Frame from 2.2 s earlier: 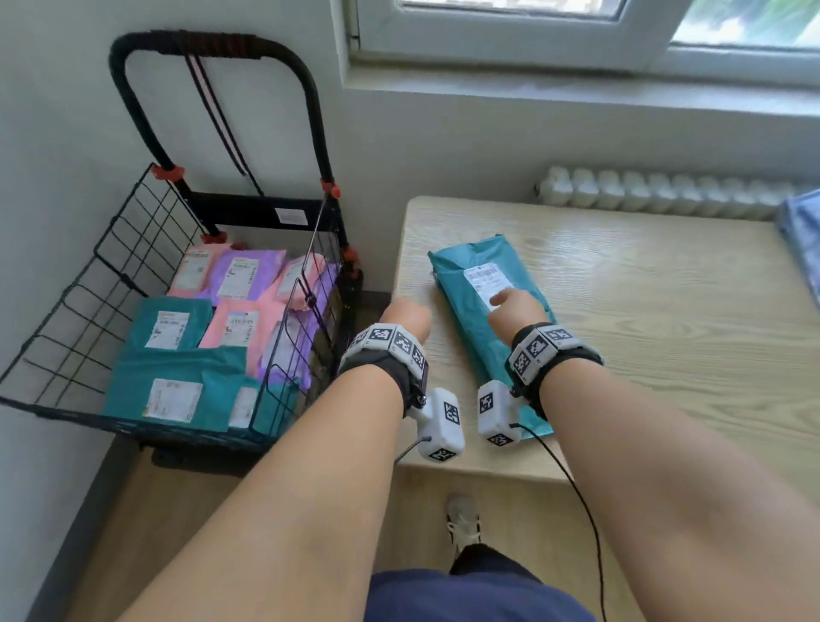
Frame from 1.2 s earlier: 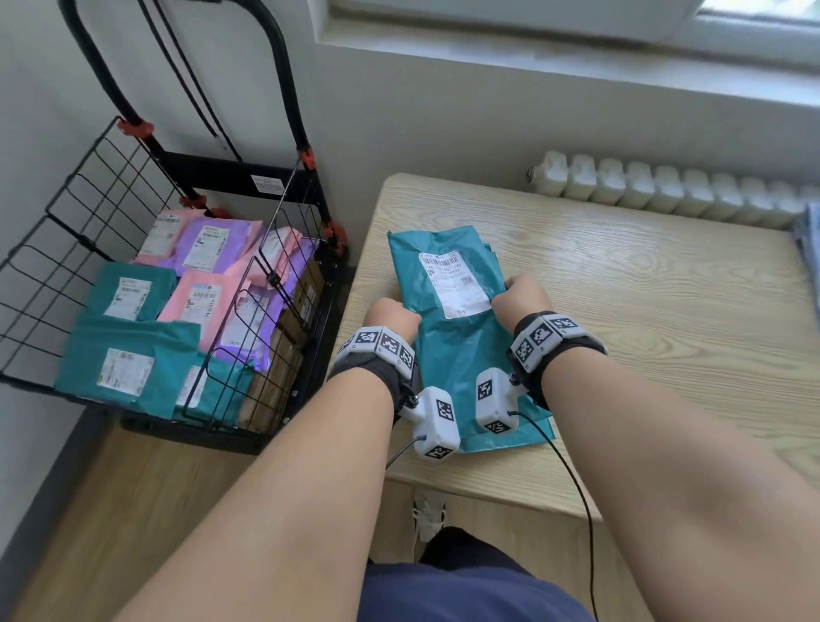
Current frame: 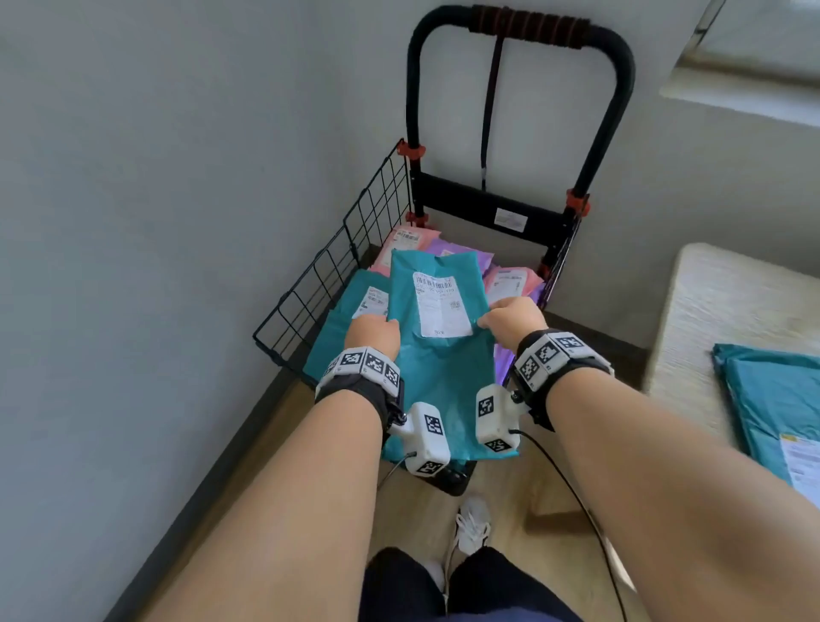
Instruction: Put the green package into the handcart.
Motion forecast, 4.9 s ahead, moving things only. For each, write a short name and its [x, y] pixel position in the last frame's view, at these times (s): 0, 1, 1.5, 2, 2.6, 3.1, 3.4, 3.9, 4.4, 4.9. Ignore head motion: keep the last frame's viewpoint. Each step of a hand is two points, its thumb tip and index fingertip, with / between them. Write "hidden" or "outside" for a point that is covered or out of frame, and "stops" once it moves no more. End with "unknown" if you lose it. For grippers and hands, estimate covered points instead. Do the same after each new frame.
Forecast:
green package with white label: [443, 346] [392, 279] [390, 282] [380, 276] stops
green package with yellow-marked label: [779, 417] [779, 417] [779, 417] [779, 417] [779, 417] [779, 417] [779, 417] [817, 476] outside [571, 292]
left hand: [387, 323]/[391, 344] [370, 260]/[366, 252] [364, 266]/[366, 263] [386, 241]/[390, 238] [545, 261]/[546, 265] [753, 403]/[745, 405] [758, 461]/[746, 464] [758, 481]/[740, 469] [746, 418]/[757, 422] [526, 293]/[539, 290]
right hand: [483, 323]/[481, 325] [416, 276]/[416, 274] [414, 282]/[418, 281] [453, 257]/[454, 256] [622, 309]/[611, 299] outside outside outside outside [637, 301]/[623, 288]

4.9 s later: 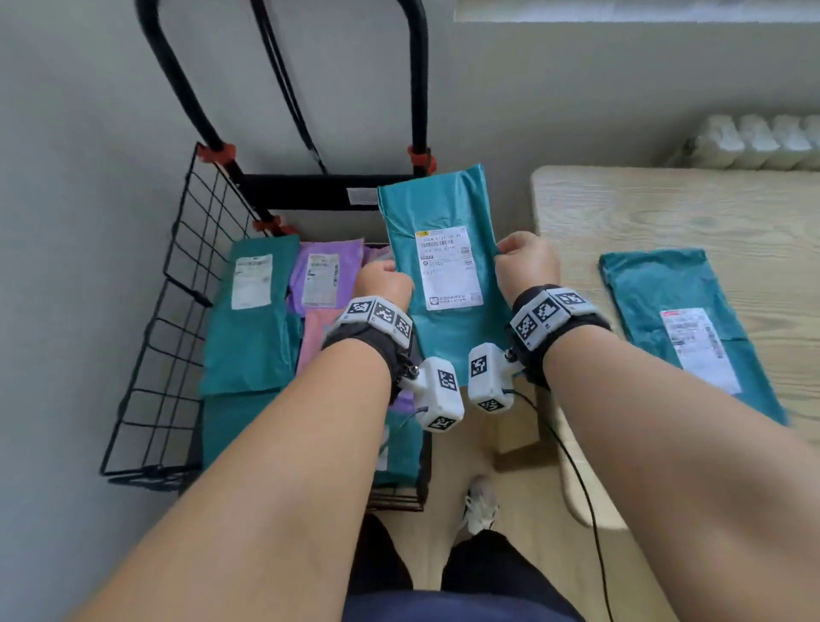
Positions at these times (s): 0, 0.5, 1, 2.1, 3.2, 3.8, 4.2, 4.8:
green package with yellow-marked label: [447, 272] [327, 293] [328, 306] [321, 293] stops
green package with red-marked label: [692, 340] [692, 340] [692, 340] [692, 340] [636, 359] [534, 290] [375, 268] [353, 292]
left hand: [404, 290]/[415, 283] [283, 298]/[296, 290] [281, 312]/[298, 301] [487, 282]/[504, 265] [654, 388]/[645, 384] [517, 303]/[511, 309] [345, 300]/[341, 288] [339, 315]/[348, 308]
right hand: [510, 260]/[493, 249] [362, 279]/[351, 271] [350, 304]/[349, 293] [574, 278]/[558, 264] [731, 382]/[707, 372] [594, 295]/[578, 291] [426, 260]/[411, 257] [404, 295]/[408, 300]

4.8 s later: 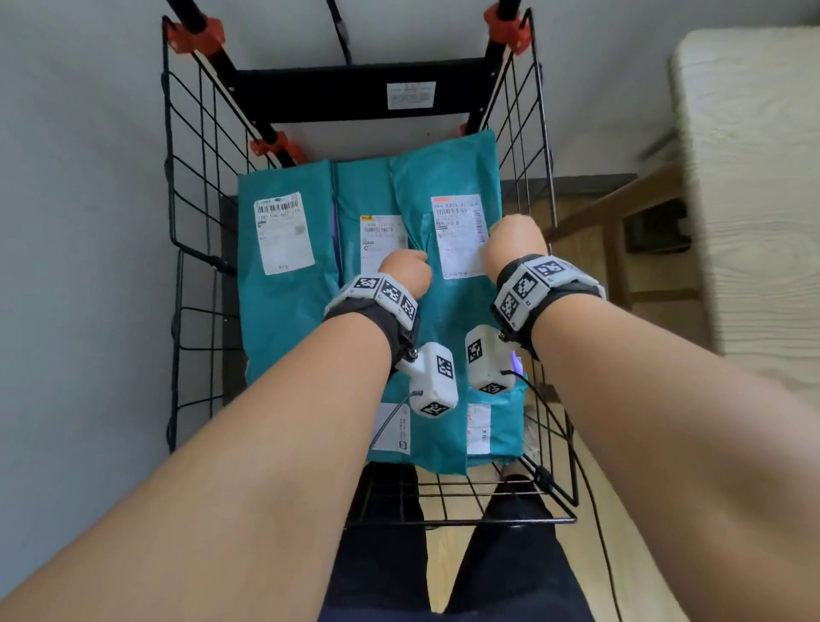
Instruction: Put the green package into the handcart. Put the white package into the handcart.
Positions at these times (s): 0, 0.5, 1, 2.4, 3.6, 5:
green package with red-marked label: [455, 250] [455, 231] stops
left hand: [418, 276]/[422, 262] [400, 258]/[419, 237] [582, 250]/[611, 252] outside outside outside
right hand: [500, 242]/[500, 246] [503, 241]/[496, 230] [715, 269]/[708, 232] outside outside outside

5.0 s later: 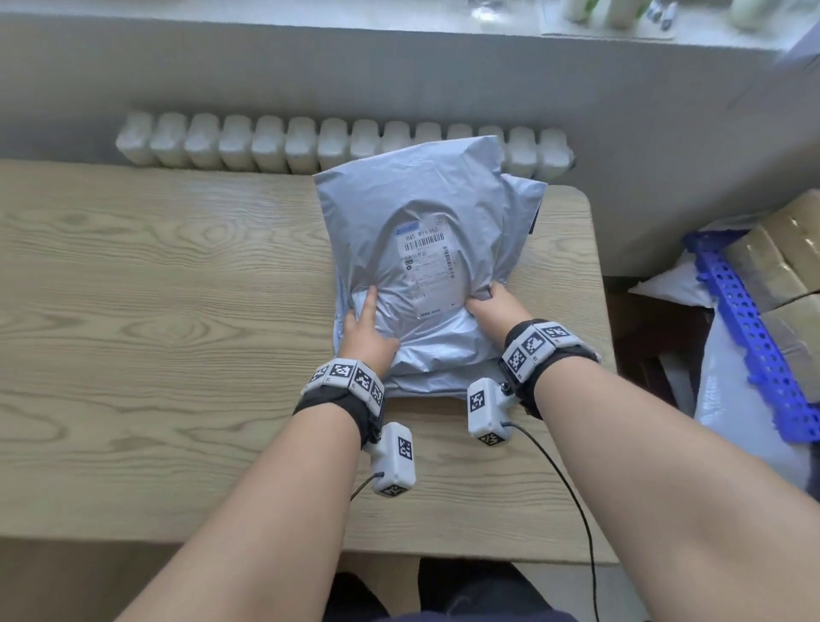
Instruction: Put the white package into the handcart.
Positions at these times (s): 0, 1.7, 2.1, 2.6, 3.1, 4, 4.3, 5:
white package with blue-marked label: [420, 257] [16, 285] [17, 288] outside outside outside outside outside
stack of white packages: [433, 378] outside outside outside outside hidden hidden hidden
left hand: [390, 341]/[371, 285] outside outside outside outside outside outside outside
right hand: [470, 301]/[477, 291] outside/[25, 311] outside outside outside outside outside outside

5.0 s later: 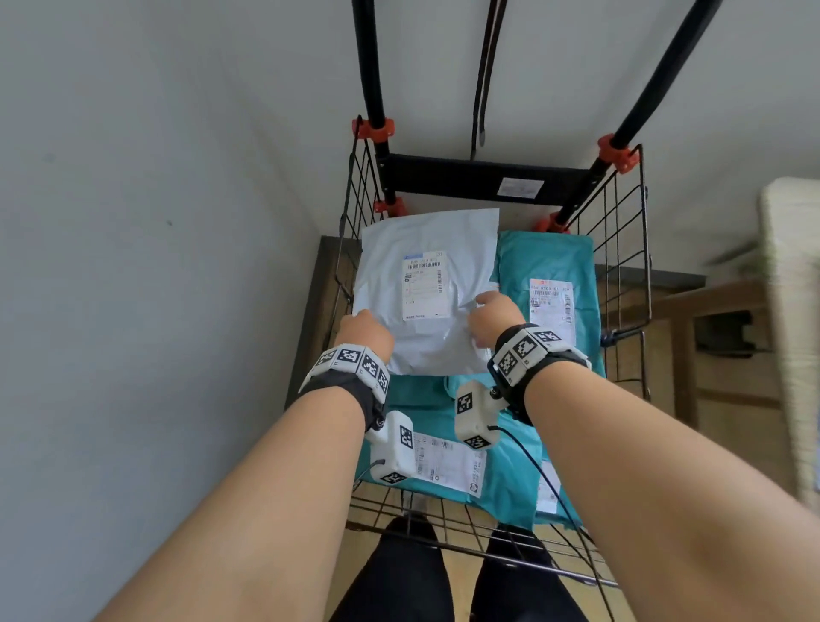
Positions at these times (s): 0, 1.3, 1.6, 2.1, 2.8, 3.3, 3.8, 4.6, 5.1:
white package with blue-marked label: [427, 291] [407, 295] stops
white package with yellow-marked label: outside outside outside [812, 343] outside outside [602, 284] [527, 306] [534, 311]
left hand: [369, 332]/[369, 327] [773, 367]/[773, 315] outside outside outside outside [561, 354]/[556, 333] [470, 329]/[468, 315] [517, 316]/[517, 287]
right hand: [474, 315]/[473, 304] outside outside outside outside outside [755, 329]/[725, 325] [582, 309]/[577, 308] [638, 307]/[616, 292]

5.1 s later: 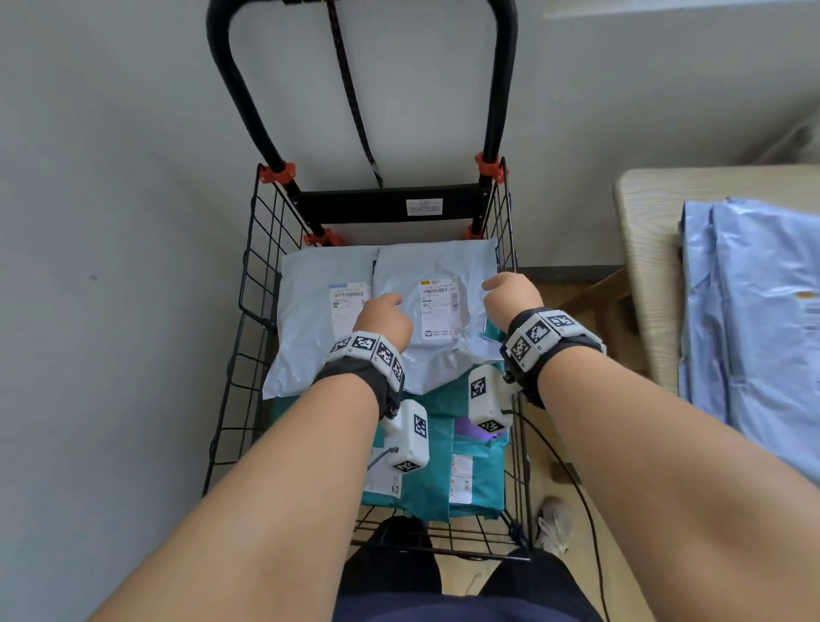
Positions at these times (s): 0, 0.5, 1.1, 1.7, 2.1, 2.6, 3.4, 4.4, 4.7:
white package with yellow-marked label: [769, 321] [769, 321] [707, 315] [712, 319] [711, 273] [517, 267] [345, 378] [312, 387] [312, 387]
left hand: [390, 319]/[397, 294] [567, 334]/[572, 295] [772, 403]/[755, 386] [756, 381]/[753, 387] [733, 366]/[744, 374] [476, 389]/[479, 384] [256, 456]/[261, 453] [353, 388]/[359, 381] [484, 379]/[483, 375]
right hand: [500, 298]/[487, 288] [712, 330]/[685, 310] outside outside outside [647, 335]/[649, 332] [365, 426]/[373, 412] [480, 378]/[474, 377] [628, 385]/[611, 379]

